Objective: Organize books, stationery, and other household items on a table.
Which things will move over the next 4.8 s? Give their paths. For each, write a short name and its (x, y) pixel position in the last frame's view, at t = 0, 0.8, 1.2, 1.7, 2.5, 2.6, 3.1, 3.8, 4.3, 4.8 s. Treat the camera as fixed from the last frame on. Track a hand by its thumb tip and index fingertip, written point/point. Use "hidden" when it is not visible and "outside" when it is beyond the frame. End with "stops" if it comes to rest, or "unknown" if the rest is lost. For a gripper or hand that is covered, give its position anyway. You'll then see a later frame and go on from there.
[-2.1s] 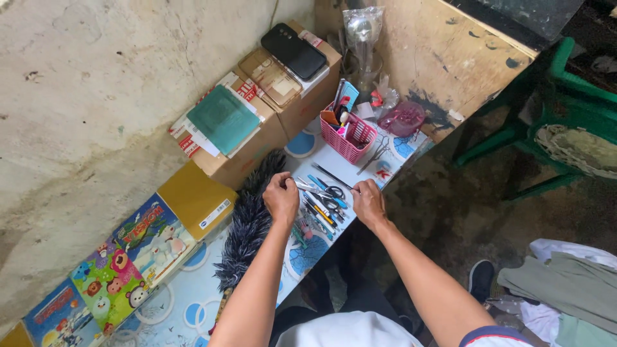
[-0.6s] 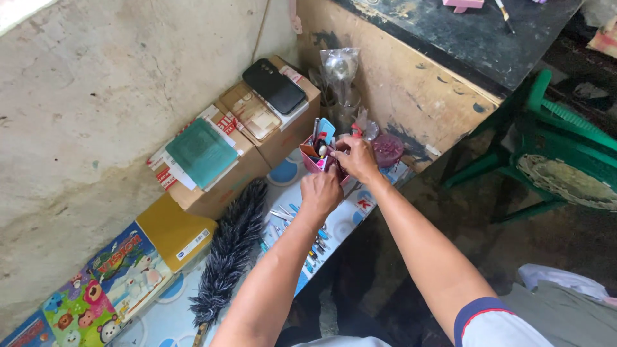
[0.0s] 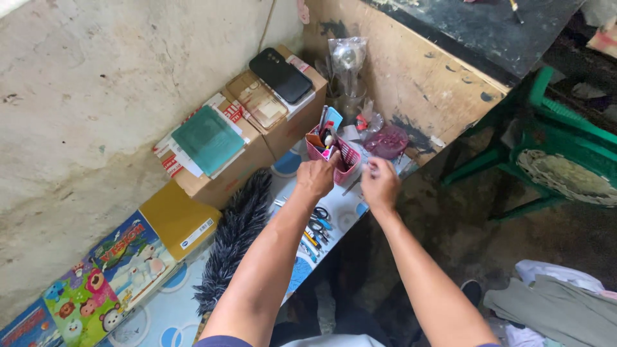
black-handled scissors: (318, 216) (318, 216) (318, 216) (309, 208) (309, 195) (314, 193) (324, 128) (311, 109) (323, 129) (321, 134)
left hand: (326, 172)/(338, 152) (331, 172)/(339, 158) (290, 158)/(292, 145) (247, 196)/(245, 187) (262, 193)/(263, 185) (264, 191)/(263, 183) (306, 150)/(294, 137) (320, 150)/(317, 137) (313, 156)/(292, 139) (305, 171)/(298, 159)
right hand: (371, 164)/(375, 159) (344, 147)/(349, 145) (356, 135)/(357, 136) (314, 218)/(321, 200) (311, 202)/(323, 195) (317, 197)/(324, 191) (331, 122)/(333, 110) (309, 107)/(314, 99) (319, 118)/(324, 111) (313, 139)/(326, 130)

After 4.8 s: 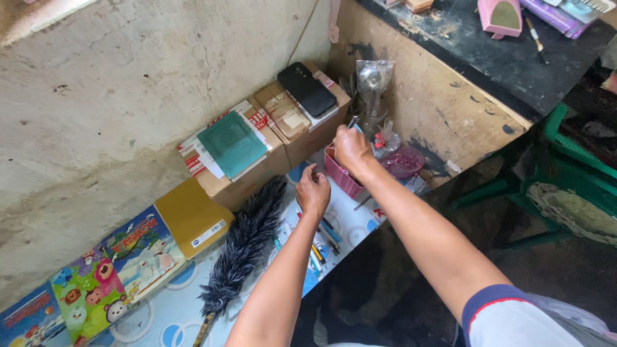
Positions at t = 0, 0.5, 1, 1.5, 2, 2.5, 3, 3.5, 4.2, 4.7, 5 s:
blue-gray pen with dark tip: (317, 215) (317, 215) (317, 215) (317, 215) (319, 216) (349, 185) (364, 153) (356, 153) (358, 158) hidden hidden
left hand: (320, 176)/(314, 165) (292, 154)/(289, 147) (274, 165)/(273, 158) (261, 193)/(259, 188) (271, 204)/(271, 198) (294, 189)/(292, 184) (310, 175)/(309, 170) (316, 172)/(316, 167) (317, 175)/(317, 170) (305, 180)/(304, 175) (301, 179)/(300, 174)
right hand: (330, 146)/(344, 138) (392, 93)/(394, 99) (388, 151)/(393, 148) (338, 221)/(343, 215) (338, 219)/(342, 217) (374, 174)/(374, 174) (369, 153)/(370, 148) (357, 160)/(360, 155) (362, 161)/(364, 158) stops

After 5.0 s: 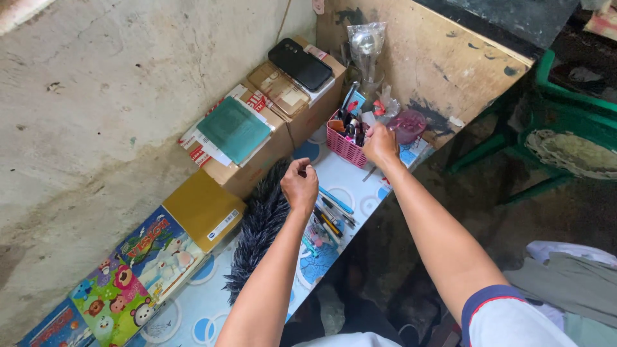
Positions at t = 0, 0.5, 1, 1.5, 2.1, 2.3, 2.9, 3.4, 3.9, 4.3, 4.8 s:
bright blue pen: (335, 200) (335, 200) (330, 193) (319, 174) (376, 139) (369, 141) (368, 145) (353, 143) stops
thin white pencil with dark tip: (335, 207) (335, 207) (335, 207) (335, 207) (335, 207) (335, 207) (335, 207) (335, 207) (330, 201) (319, 184) (387, 135)
left hand: (308, 166)/(306, 161) (295, 169)/(293, 164) (284, 187)/(282, 181) (339, 184)/(329, 181) (321, 154)/(321, 159) (316, 156)/(316, 162) (291, 163)/(292, 169) (288, 175)/(290, 180) (297, 194)/(297, 200) (299, 160)/(287, 152) (340, 158)/(344, 165)
right hand: (367, 139)/(369, 135) (360, 154)/(358, 150) (346, 203)/(351, 198) (345, 191)/(343, 186) (380, 126)/(378, 122) (366, 135)/(366, 128) (372, 133)/(374, 131) (350, 206)/(351, 204) (348, 207)/(353, 206) (352, 189)/(349, 184) (402, 119)/(402, 119)

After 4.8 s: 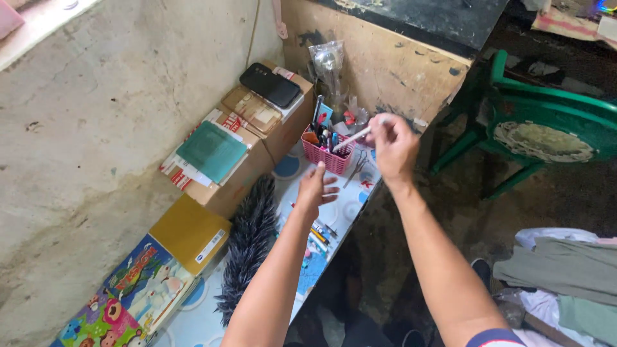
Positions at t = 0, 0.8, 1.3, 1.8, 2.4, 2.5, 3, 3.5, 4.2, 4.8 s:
thin white pencil with dark tip: (355, 137) (337, 140) (338, 139) (338, 139) hidden hidden hidden hidden hidden hidden
black and clear pen: (327, 228) (327, 228) (327, 228) (312, 220) (343, 150) (342, 149) (336, 153) hidden hidden hidden
white pen with red tip: (301, 223) (301, 223) (301, 223) (301, 223) (301, 223) (301, 223) (301, 223) (301, 223) (312, 203) (345, 144)
left hand: (323, 166)/(328, 173) (303, 172)/(305, 173) (281, 189)/(282, 188) (281, 208)/(283, 207) (299, 177)/(301, 176) (301, 174)/(303, 174) (298, 165)/(298, 166) (271, 188)/(273, 186) (272, 212)/(273, 211) (310, 178)/(311, 179)
right hand: (371, 122)/(372, 122) (331, 133)/(334, 127) (348, 146)/(349, 145) (325, 230)/(330, 226) (353, 138)/(358, 134) (344, 138)/(348, 132) (333, 148)/(337, 142) (310, 213)/(315, 207) (331, 203)/(334, 196) (342, 141)/(345, 136)

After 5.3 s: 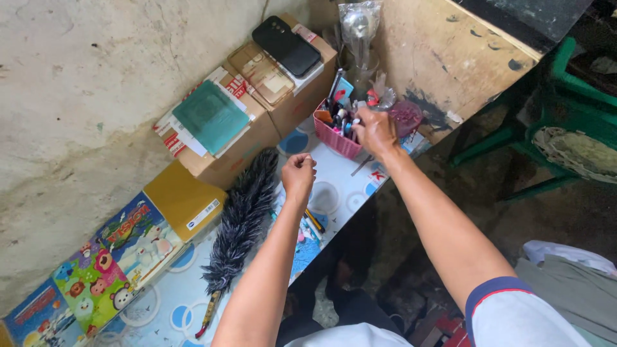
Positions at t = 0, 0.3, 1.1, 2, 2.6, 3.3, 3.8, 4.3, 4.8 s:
yellow and black pen: (314, 221) (314, 221) (310, 215) (380, 133) (360, 130) (358, 133) (336, 147) stops
left hand: (309, 157)/(310, 157) (298, 164)/(299, 163) (274, 191)/(276, 189) (301, 157)/(300, 168) (315, 151)/(315, 159) (296, 157)/(295, 165) (273, 171)/(273, 178) (266, 195)/(267, 200) (274, 186)/(276, 192)
right hand: (353, 127)/(356, 117) (355, 127)/(359, 119) (319, 220)/(325, 211) (390, 115)/(394, 115) (359, 132)/(351, 120) (359, 127)/(361, 114) (331, 176)/(332, 174) (310, 227)/(319, 221) (312, 217)/(317, 214)

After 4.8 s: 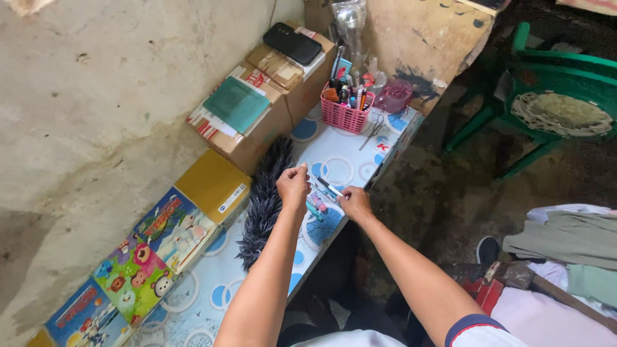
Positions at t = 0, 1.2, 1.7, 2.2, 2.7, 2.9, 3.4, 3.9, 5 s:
white and teal pen with black cap: (331, 188) (372, 95) (374, 99) hidden hidden hidden hidden hidden hidden
light blue patterned pen: (331, 194) (331, 194) (331, 194) (326, 197) (335, 190) (360, 153) (378, 90) (376, 95) hidden
pastel lilac pen: (316, 200) (316, 200) (316, 200) (316, 200) (316, 200) hidden hidden hidden (327, 180)
left hand: (304, 163)/(305, 170) (322, 146)/(322, 153) (315, 146)/(315, 154) (295, 175)/(296, 180) (303, 170)/(303, 176) (318, 160)/(317, 168) (323, 147)/(323, 154) (319, 147)/(319, 154) (291, 176)/(292, 182)
right hand: (337, 197)/(341, 194) (369, 109)/(368, 104) (368, 109)/(371, 105) (339, 208)/(345, 197) (353, 188)/(355, 185) (381, 144)/(383, 140) (373, 92)/(371, 87) (371, 102)/(368, 95) (335, 191)/(342, 190)

